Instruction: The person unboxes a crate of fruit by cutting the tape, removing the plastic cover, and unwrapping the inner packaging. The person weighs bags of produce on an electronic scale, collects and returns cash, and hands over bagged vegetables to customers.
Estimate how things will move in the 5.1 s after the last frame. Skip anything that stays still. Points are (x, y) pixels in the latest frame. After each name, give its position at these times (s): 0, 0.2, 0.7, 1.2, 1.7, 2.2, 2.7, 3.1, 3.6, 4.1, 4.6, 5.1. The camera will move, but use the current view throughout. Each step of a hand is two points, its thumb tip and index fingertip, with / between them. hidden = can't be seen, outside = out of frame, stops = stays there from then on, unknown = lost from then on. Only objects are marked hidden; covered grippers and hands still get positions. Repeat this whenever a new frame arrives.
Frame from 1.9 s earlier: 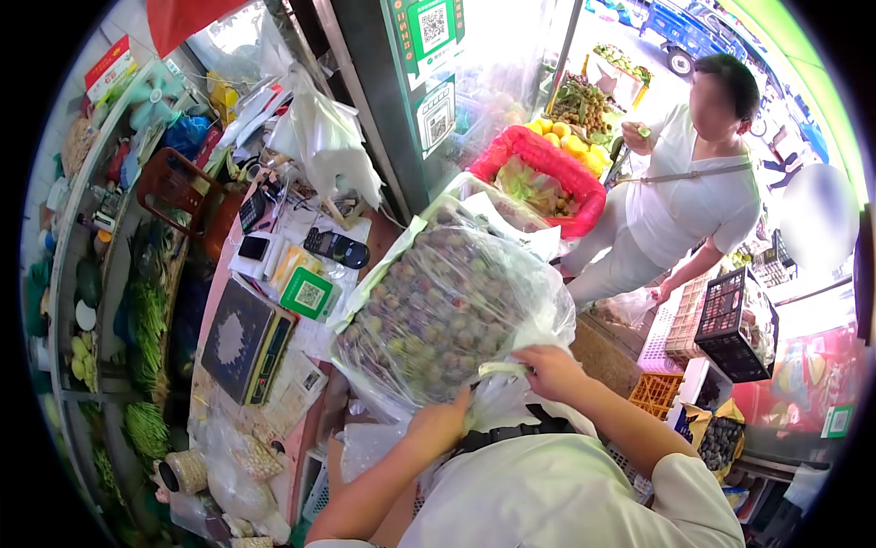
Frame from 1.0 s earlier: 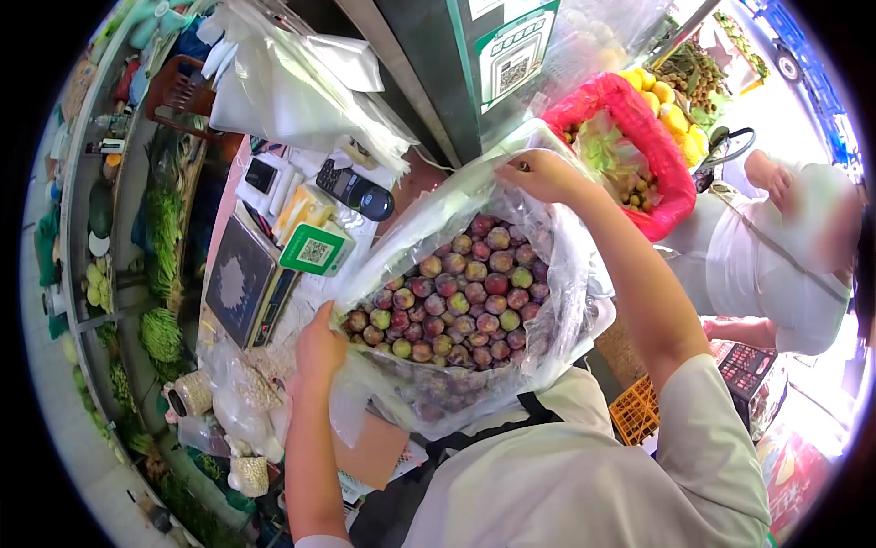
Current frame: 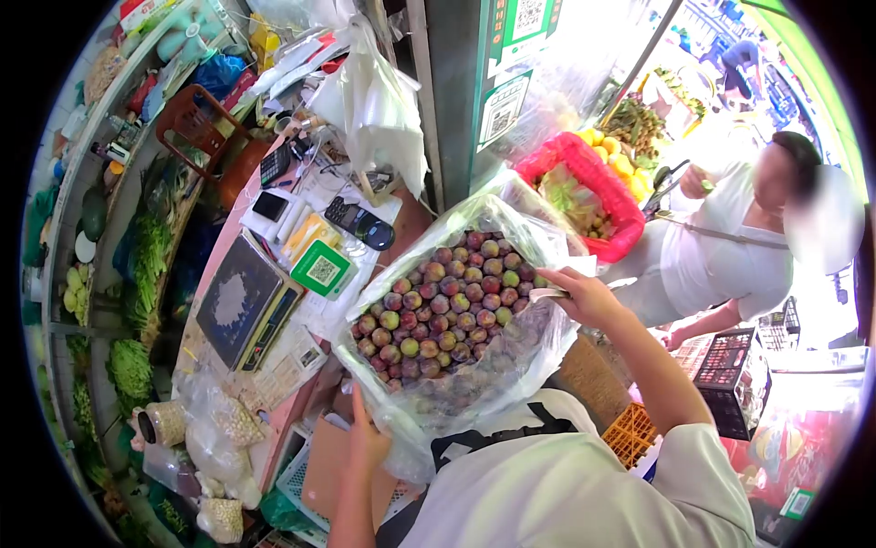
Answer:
small curved knife: (550, 293) (587, 330) (586, 331) hidden hidden hidden hidden hidden hidden hidden hidden hidden
brown cardboard sheet: (335, 473) (335, 473) (335, 473) (335, 473) (335, 473) (335, 473) (335, 473) (356, 462) (343, 480) (314, 504) (284, 536) outside
white plastic lattice crate lid: (298, 477) (298, 477) (298, 477) (298, 477) (298, 477) (298, 477) (298, 477) (298, 477) (328, 493) (307, 518) (273, 540) outside
bubble wrap sheet: (408, 462) (408, 462) (436, 464) (462, 465) (476, 449) (447, 492) (424, 523) (410, 540) outside (295, 524) (288, 536) outside
left hand: (387, 425)/(354, 384) (406, 443)/(399, 423) (443, 450)/(435, 440) (432, 450)/(425, 438) (438, 439)/(433, 432) unknown
right hand: (557, 302)/(542, 273) (586, 328)/(587, 320) (576, 330)/(579, 318) (583, 301)/(579, 296) (584, 293)/(577, 287) unknown

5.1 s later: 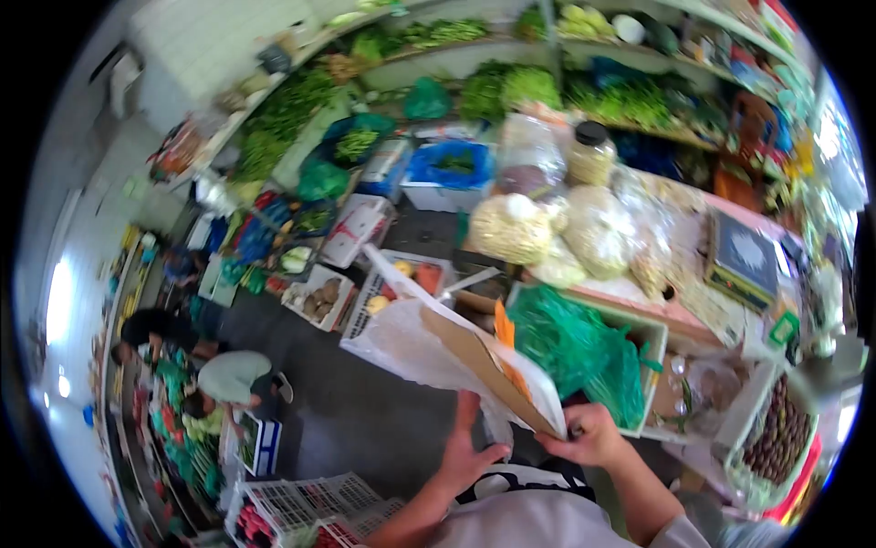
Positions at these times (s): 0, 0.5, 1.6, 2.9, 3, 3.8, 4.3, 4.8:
small curved knife: hidden hidden (250, 289) (358, 263) (349, 261) (333, 274) (326, 300) (320, 287)
brown cardboard sheet: (482, 367) (329, 349) (283, 284) (443, 232) (450, 245) hidden hidden (445, 270)
white plastic lattice crate lid: (458, 353) (313, 339) (273, 287) (438, 224) (447, 236) hidden hidden (458, 261)
bubble wrap sheet: (408, 342) (384, 321) (273, 313) hidden hidden (445, 279) stops
left hand: (508, 443)/(465, 387) (360, 448)/(313, 386) (248, 301)/(250, 299) (426, 224)/(431, 214) (439, 235)/(444, 224) (403, 236)/(410, 237) (378, 222)/(384, 225) (398, 218)/(398, 217)
right hand: (543, 439)/(548, 430) (343, 402)/(345, 391) (241, 297)/(251, 298) (358, 249)/(357, 249) (353, 249)/(353, 248) (339, 262)/(338, 262) (323, 288)/(321, 295) (319, 281)/(320, 287)

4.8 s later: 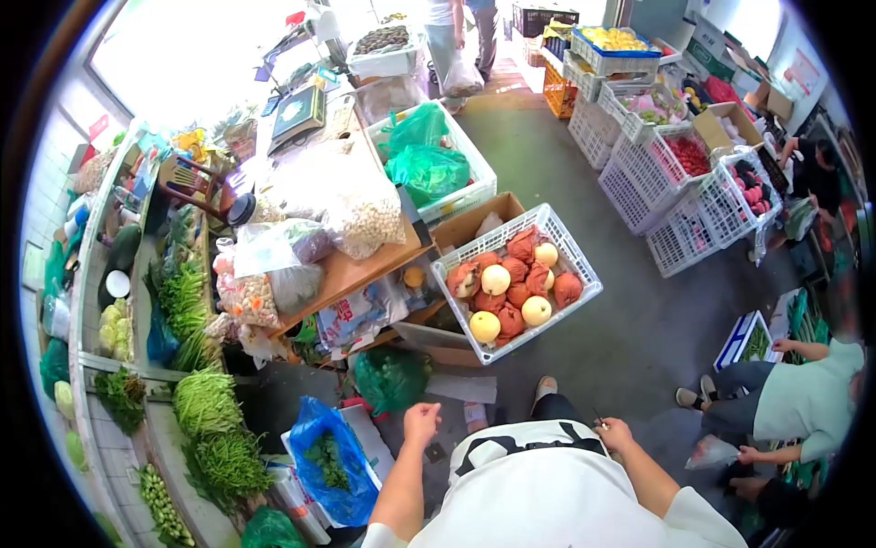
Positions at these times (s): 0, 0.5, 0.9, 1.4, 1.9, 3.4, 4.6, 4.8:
small curved knife: (600, 422) (593, 432) (586, 440) (558, 419) (519, 431) hidden (470, 445) (370, 418)
left hand: (440, 406)/(439, 412) (429, 449)/(420, 449) (419, 407)/(421, 411) (404, 522)/(398, 523) (395, 504)/(392, 502) (357, 424)/(357, 424) (330, 459)/(337, 460) (320, 481)/(325, 483)
right hand: (596, 429)/(599, 425) (584, 451)/(594, 454) (579, 457)/(586, 460) (562, 435)/(572, 432) (531, 446)/(540, 437) outside (473, 461)/(488, 469) (374, 432)/(389, 441)

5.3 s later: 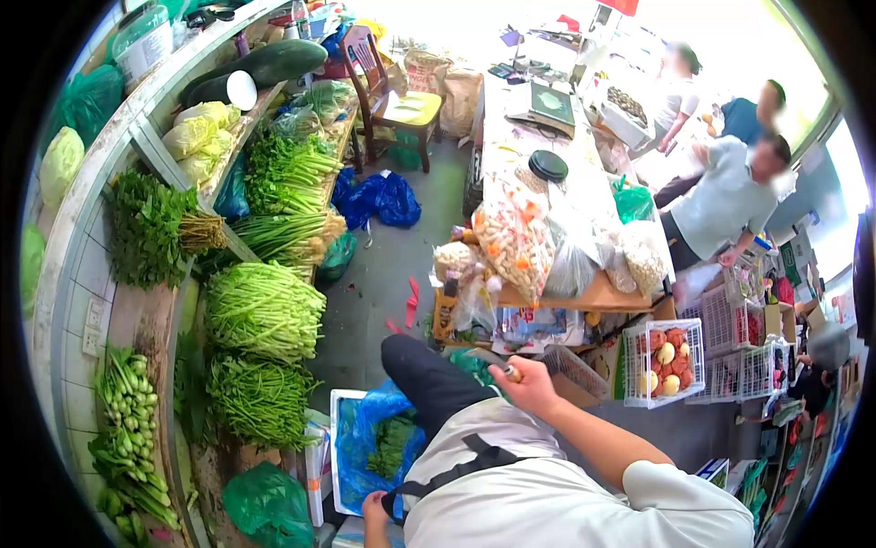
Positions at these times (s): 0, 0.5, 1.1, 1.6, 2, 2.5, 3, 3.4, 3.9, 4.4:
small curved knife: (501, 366) (342, 270) (423, 158) (478, 166) (516, 159) hidden hidden hidden hidden hidden
clear bag of orange fruit: hidden hidden (560, 57) (560, 57) (560, 57) (560, 57) (556, 69) (557, 76) (554, 87) (554, 87)
left hand: (384, 492)/(383, 492) (342, 404)/(339, 404) (317, 221)/(317, 229) (386, 155)/(386, 159) (421, 114)/(422, 117) (426, 91)/(426, 93) (503, 70)/(509, 73) (542, 85)/(556, 85) (539, 77)/(557, 76) (509, 86)/(520, 84)
right hand: (493, 373)/(508, 379) (347, 279)/(363, 289) (409, 165)/(408, 178) (461, 168)/(465, 180) (511, 155)/(518, 161) (545, 119)/(560, 122) (559, 94)/(571, 97) (552, 86)/(560, 97) (539, 101)/(543, 111) (521, 113)/(529, 121)

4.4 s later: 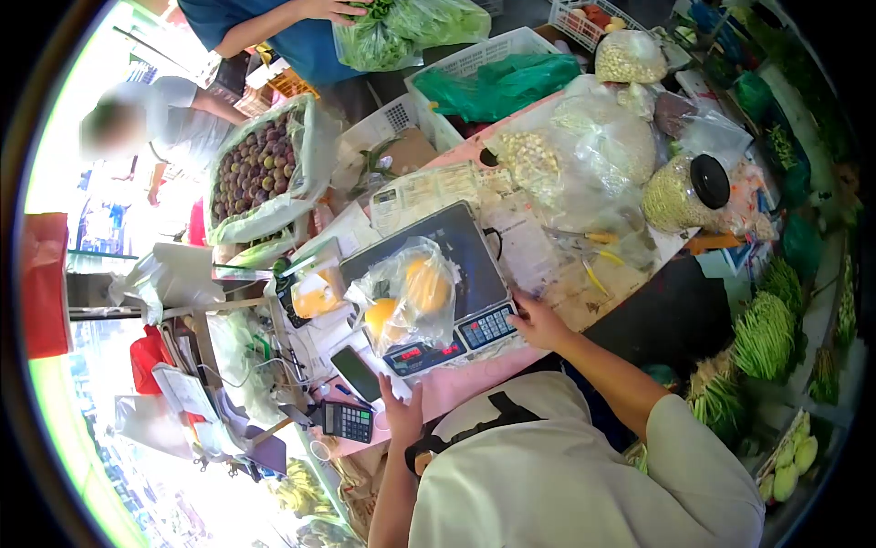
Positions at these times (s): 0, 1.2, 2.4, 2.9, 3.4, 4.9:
clear bag of orange fruit: (407, 297) (407, 297) (344, 391) (353, 434) (354, 422) (362, 414)
bag of green leaf lettuce: (375, 34) (375, 34) (375, 34) (375, 34) (375, 34) (435, 268)
left hand: (419, 386)/(380, 375) (420, 386)/(389, 361) (295, 411)/(298, 408) (305, 449)/(311, 446) (281, 449)/(288, 442) (344, 416)/(326, 411)
right hand: (509, 315)/(509, 291) (501, 323)/(507, 291) (340, 354)/(352, 356) (378, 418)/(361, 413) (399, 399)/(394, 392) (469, 289)/(458, 263)

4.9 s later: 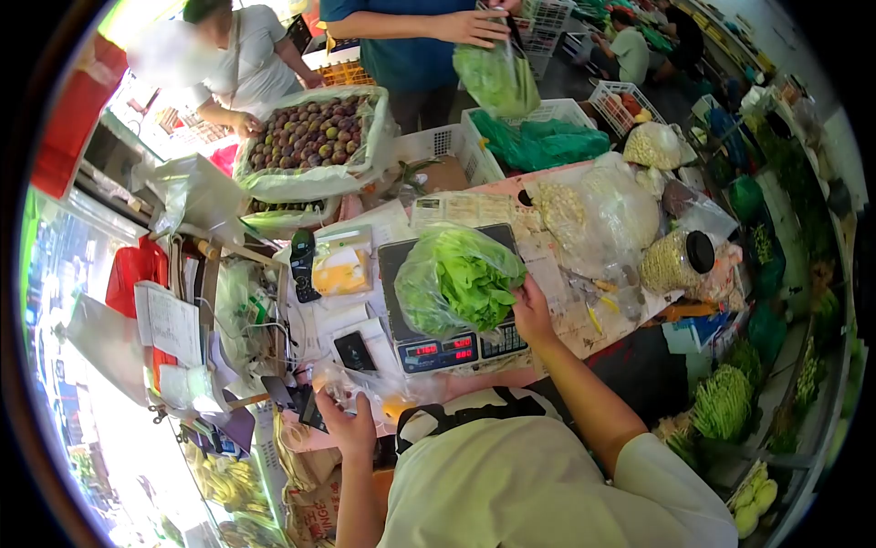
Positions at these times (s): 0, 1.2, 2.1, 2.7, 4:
clear bag of orange fruit: (370, 397) (388, 392) (400, 393) (369, 383) (428, 372)
bag of green leaf lettuce: (458, 279) (459, 278) (459, 278) (493, 269) (587, 265)
bag of long leafy greens: (493, 75) (493, 75) (493, 75) (493, 75) (466, 263)
left hand: (356, 393)/(336, 384) (320, 403)/(330, 409) (370, 397)/(326, 390) (408, 402)/(355, 384) (443, 295)/(414, 269)
right hand: (511, 292)/(507, 267) (517, 339)/(525, 309) (525, 295)/(547, 244) (530, 279)/(545, 228) (507, 258)/(505, 251)

